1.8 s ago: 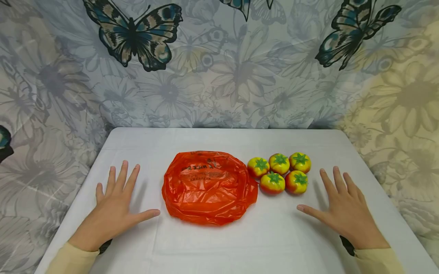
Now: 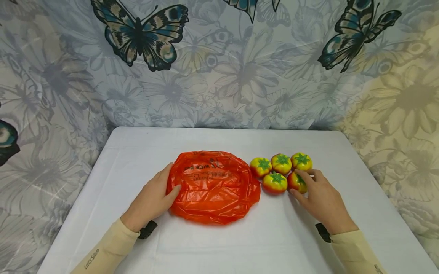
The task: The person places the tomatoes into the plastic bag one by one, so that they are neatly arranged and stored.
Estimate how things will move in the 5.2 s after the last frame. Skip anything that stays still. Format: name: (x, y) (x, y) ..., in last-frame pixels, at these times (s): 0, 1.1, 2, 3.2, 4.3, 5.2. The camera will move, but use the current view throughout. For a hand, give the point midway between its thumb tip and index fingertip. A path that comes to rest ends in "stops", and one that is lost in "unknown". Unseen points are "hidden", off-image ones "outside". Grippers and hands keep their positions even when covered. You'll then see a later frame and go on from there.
yellow-red tomato: (297, 182) (231, 161) (193, 167) stops
right hand: (300, 182) (232, 163) (193, 169) (199, 169) (276, 182) (279, 183)

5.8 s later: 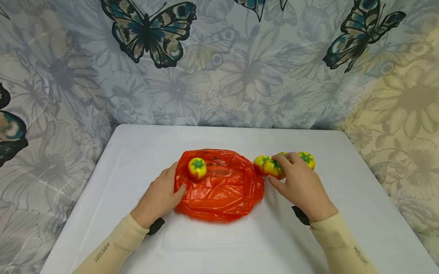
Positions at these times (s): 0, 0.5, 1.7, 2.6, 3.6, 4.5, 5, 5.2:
yellow-red tomato: (274, 169) (247, 161) (219, 166) stops
right hand: (277, 169) (251, 162) (221, 166) (218, 168) (218, 168) (266, 159) (306, 161) (307, 161)

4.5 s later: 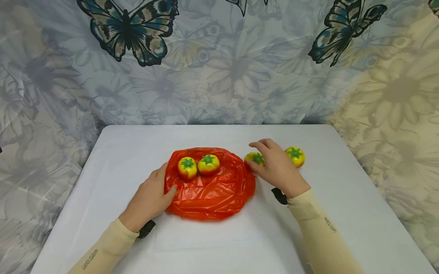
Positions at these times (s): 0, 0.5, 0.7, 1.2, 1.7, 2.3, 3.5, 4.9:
yellow-red tomato: (294, 158) (294, 158) (294, 157) (294, 157) (298, 154) (269, 152) (193, 185) (189, 191)
right hand: (255, 155) (295, 155) (297, 155) (298, 156) (302, 153) (272, 151) (194, 187) (191, 192)

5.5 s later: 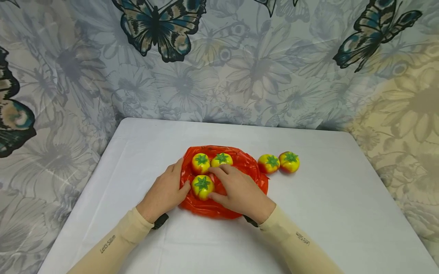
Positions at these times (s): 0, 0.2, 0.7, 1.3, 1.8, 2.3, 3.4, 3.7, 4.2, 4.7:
yellow-red tomato: (289, 162) (289, 162) (289, 162) (289, 160) (289, 160) (293, 156) (248, 168) (236, 176) (228, 182) (225, 186)
right hand: (215, 183) (232, 173) (282, 153) (289, 159) (291, 159) (294, 154) (248, 168) (235, 176) (227, 183) (225, 187)

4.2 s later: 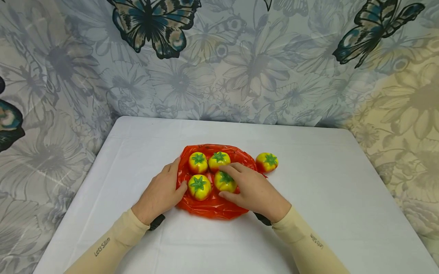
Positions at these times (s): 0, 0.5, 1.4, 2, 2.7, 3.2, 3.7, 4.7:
yellow-red tomato: (226, 181) (223, 185) (222, 189) stops
right hand: (225, 182) (223, 186) (223, 190) (229, 183) (271, 159) (270, 161) (272, 158) (263, 158)

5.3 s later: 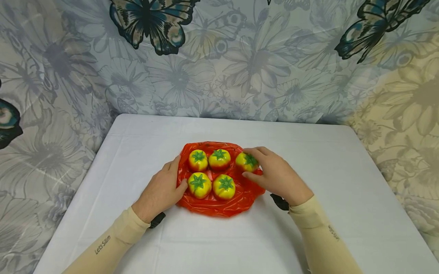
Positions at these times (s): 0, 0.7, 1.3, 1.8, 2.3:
yellow-red tomato: (248, 162) (241, 166) (239, 169) stops
right hand: (249, 164) (243, 169) (241, 171) stops

